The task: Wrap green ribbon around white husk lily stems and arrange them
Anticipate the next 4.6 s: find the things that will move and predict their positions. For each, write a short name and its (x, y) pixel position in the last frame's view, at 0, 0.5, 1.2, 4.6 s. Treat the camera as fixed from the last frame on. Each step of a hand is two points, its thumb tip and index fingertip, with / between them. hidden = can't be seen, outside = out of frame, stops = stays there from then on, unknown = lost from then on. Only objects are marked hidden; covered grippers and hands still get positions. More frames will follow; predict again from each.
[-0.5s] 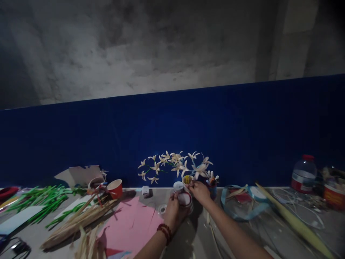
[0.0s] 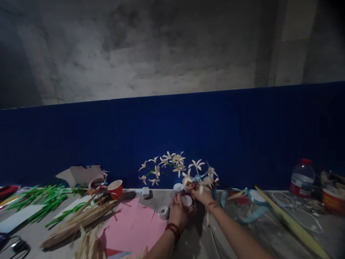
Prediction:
left hand: (191, 210)/(182, 194) (192, 212)/(181, 195) (184, 186)/(182, 183) unknown

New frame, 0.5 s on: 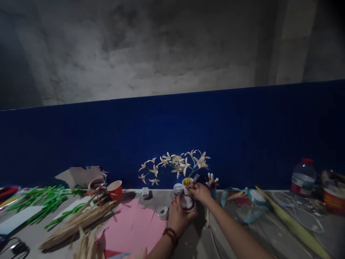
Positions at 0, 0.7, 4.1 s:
left hand: (192, 213)/(181, 196) (183, 187)/(182, 184) unknown

